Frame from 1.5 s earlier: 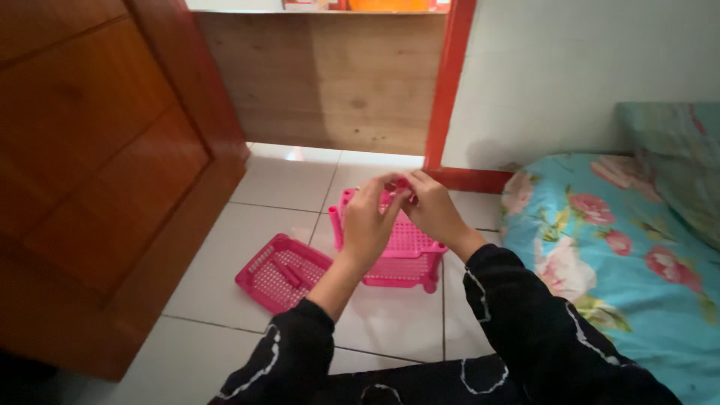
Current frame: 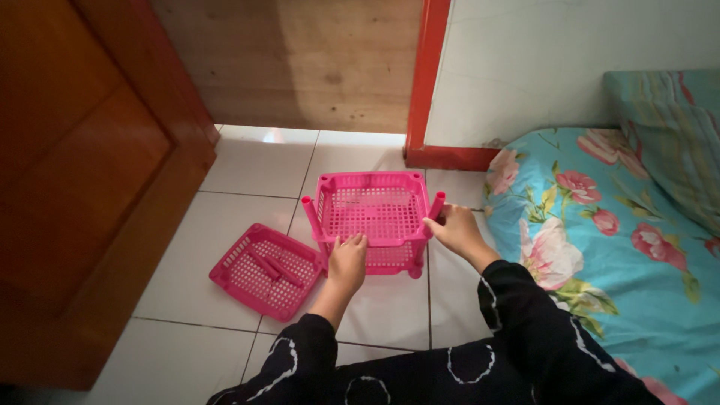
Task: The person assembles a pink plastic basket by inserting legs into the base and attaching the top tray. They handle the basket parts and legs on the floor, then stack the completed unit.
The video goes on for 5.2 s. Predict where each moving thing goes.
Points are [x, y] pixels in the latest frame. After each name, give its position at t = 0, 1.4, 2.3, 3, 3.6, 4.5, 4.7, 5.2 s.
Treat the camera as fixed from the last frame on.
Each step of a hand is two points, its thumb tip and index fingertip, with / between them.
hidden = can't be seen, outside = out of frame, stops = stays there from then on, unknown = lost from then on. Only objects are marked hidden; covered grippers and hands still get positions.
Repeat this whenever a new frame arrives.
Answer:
pink plastic leg: [283, 271] [275, 270] [273, 171] [442, 138] [424, 151] [415, 152] [404, 152] [404, 152]
left hand: [358, 254]/[363, 236] [294, 282]/[290, 282] [296, 215]/[289, 203] [383, 237]/[382, 225] [381, 239]/[378, 226] [375, 240]/[373, 227] [357, 247]/[357, 237] [270, 273]/[278, 256]
right hand: [425, 220]/[433, 218] [343, 277]/[356, 278] [315, 201]/[310, 193] [436, 146]/[439, 139] [419, 160]/[423, 156] [414, 148]/[427, 138] [385, 133]/[391, 123] [292, 218]/[298, 209]

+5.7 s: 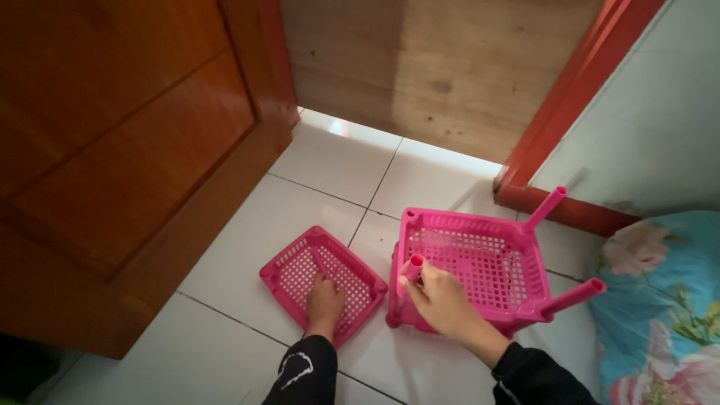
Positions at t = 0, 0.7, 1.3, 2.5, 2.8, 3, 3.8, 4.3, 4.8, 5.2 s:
pink perforated tray: [323, 283] [323, 283] [323, 283] [323, 283] [323, 283] [323, 283] [323, 283] [323, 285] [299, 257] [293, 135]
pink plastic leg: [318, 262] [411, 199] [426, 194] [417, 196] [419, 193] [418, 200] stops
left hand: [338, 287]/[333, 289] [403, 206]/[391, 192] [404, 255]/[406, 244] [402, 255]/[400, 245] [403, 253]/[402, 244] [403, 255]/[402, 246] [368, 259]/[368, 255] [310, 331]/[298, 333] [295, 283]/[291, 286] [305, 207]/[298, 203]
right hand: [404, 280]/[409, 276] [448, 236]/[446, 200] [424, 199]/[434, 191] [409, 201]/[421, 195] [409, 199]/[420, 187] [413, 199]/[421, 187] [416, 204]/[433, 171] [463, 243]/[468, 217] [470, 243]/[473, 215] [484, 228]/[475, 205]

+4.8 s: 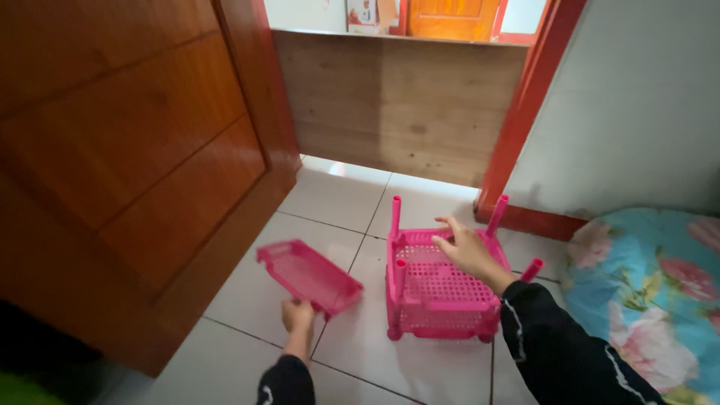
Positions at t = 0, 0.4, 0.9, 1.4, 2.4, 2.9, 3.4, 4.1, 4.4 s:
pink perforated tray: [308, 277] [305, 174] [449, 153] [493, 214] [472, 231] [466, 234] [465, 234] [470, 230] [471, 231]
left hand: [305, 295]/[302, 300] [314, 219]/[308, 218] [453, 217]/[444, 210] [373, 229]/[377, 224] [405, 252]/[398, 239] [399, 254]/[393, 242] [399, 254]/[394, 242] [400, 248]/[401, 251] [401, 248]/[415, 254]
right hand: [435, 239]/[437, 220] [434, 218]/[430, 206] [512, 198]/[510, 190] [564, 226]/[556, 226] [549, 237]/[540, 233] [542, 242]/[536, 239] [539, 243]/[535, 239] [545, 244]/[541, 240] [546, 244]/[547, 241]

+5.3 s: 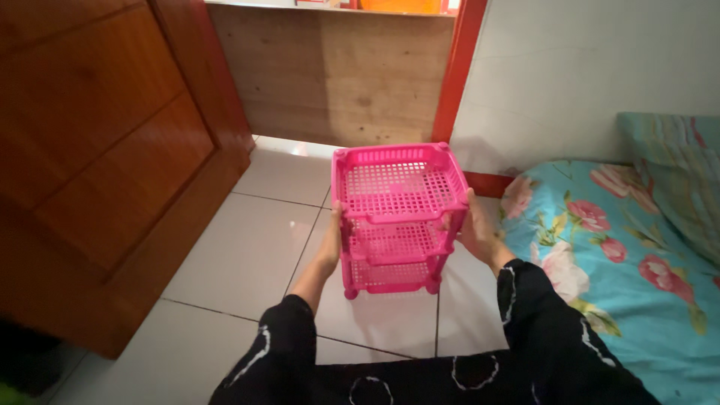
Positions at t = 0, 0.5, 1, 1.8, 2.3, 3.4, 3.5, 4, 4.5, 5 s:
pink two-tier rack base: [393, 253] [392, 256] [393, 257] [376, 251] [375, 254] [370, 252] [371, 253] [371, 244] stops
pink perforated tray: [398, 182] [395, 189] [395, 190] [375, 180] [364, 181] [371, 179] [371, 179] [365, 178] [369, 180] [370, 181]
left hand: [334, 207]/[350, 211] [333, 211]/[345, 227] [334, 214]/[345, 224] [354, 208]/[346, 214] [341, 212]/[348, 230] [330, 194]/[299, 214] [356, 201]/[311, 215] [328, 199]/[293, 182] [325, 199]/[299, 178] [324, 201]/[309, 177]
right hand: [470, 193]/[446, 208] [463, 199]/[452, 218] [466, 200]/[454, 225] [420, 214]/[400, 219] [442, 187]/[434, 195] [409, 207]/[403, 224] [398, 209]/[386, 221] [441, 193]/[438, 196] [433, 178]/[416, 190] [435, 185]/[425, 188]

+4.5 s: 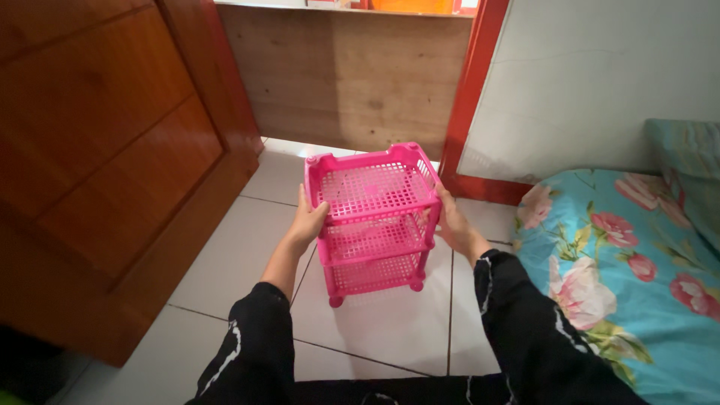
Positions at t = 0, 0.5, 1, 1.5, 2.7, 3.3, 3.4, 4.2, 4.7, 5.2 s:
pink two-tier rack base: [376, 252] [376, 252] [371, 249] [370, 250] [391, 274] [389, 276] [386, 278] [397, 245] [387, 248] [383, 253]
pink perforated tray: [372, 186] [374, 186] [371, 184] [369, 184] [396, 200] [398, 195] [397, 199] [404, 176] [389, 180] [386, 182]
left hand: [326, 204]/[301, 182] [325, 206]/[311, 181] [318, 207]/[325, 225] [315, 205]/[321, 224] [372, 202]/[374, 182] [374, 215]/[374, 204] [371, 212]/[370, 211] [353, 195]/[345, 173] [321, 206]/[320, 195] [317, 206]/[326, 212]
right hand: [439, 184]/[421, 196] [441, 192]/[431, 195] [437, 192]/[429, 219] [436, 194]/[418, 202] [438, 193]/[434, 177] [379, 246]/[395, 218] [398, 258]/[393, 224] [443, 216]/[463, 177] [441, 205]/[456, 182] [437, 210]/[454, 187]

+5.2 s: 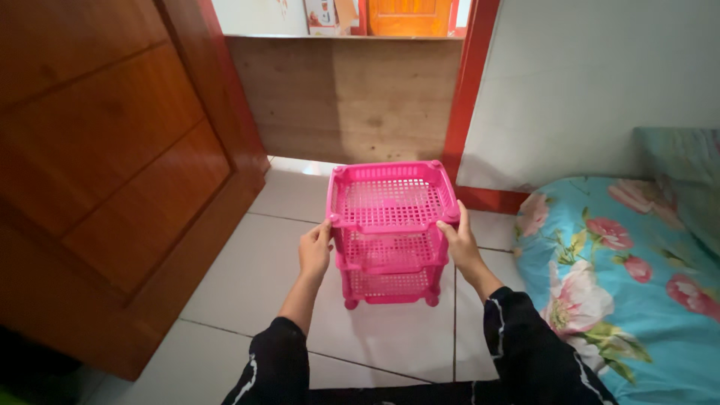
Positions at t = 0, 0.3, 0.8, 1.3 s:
left hand: [328, 221]/[336, 227] [327, 224]/[334, 233] [328, 228]/[326, 224] [321, 206]/[304, 195]
right hand: [441, 222]/[456, 199] [439, 221]/[452, 200] [439, 221]/[451, 201] [470, 182]/[481, 158]

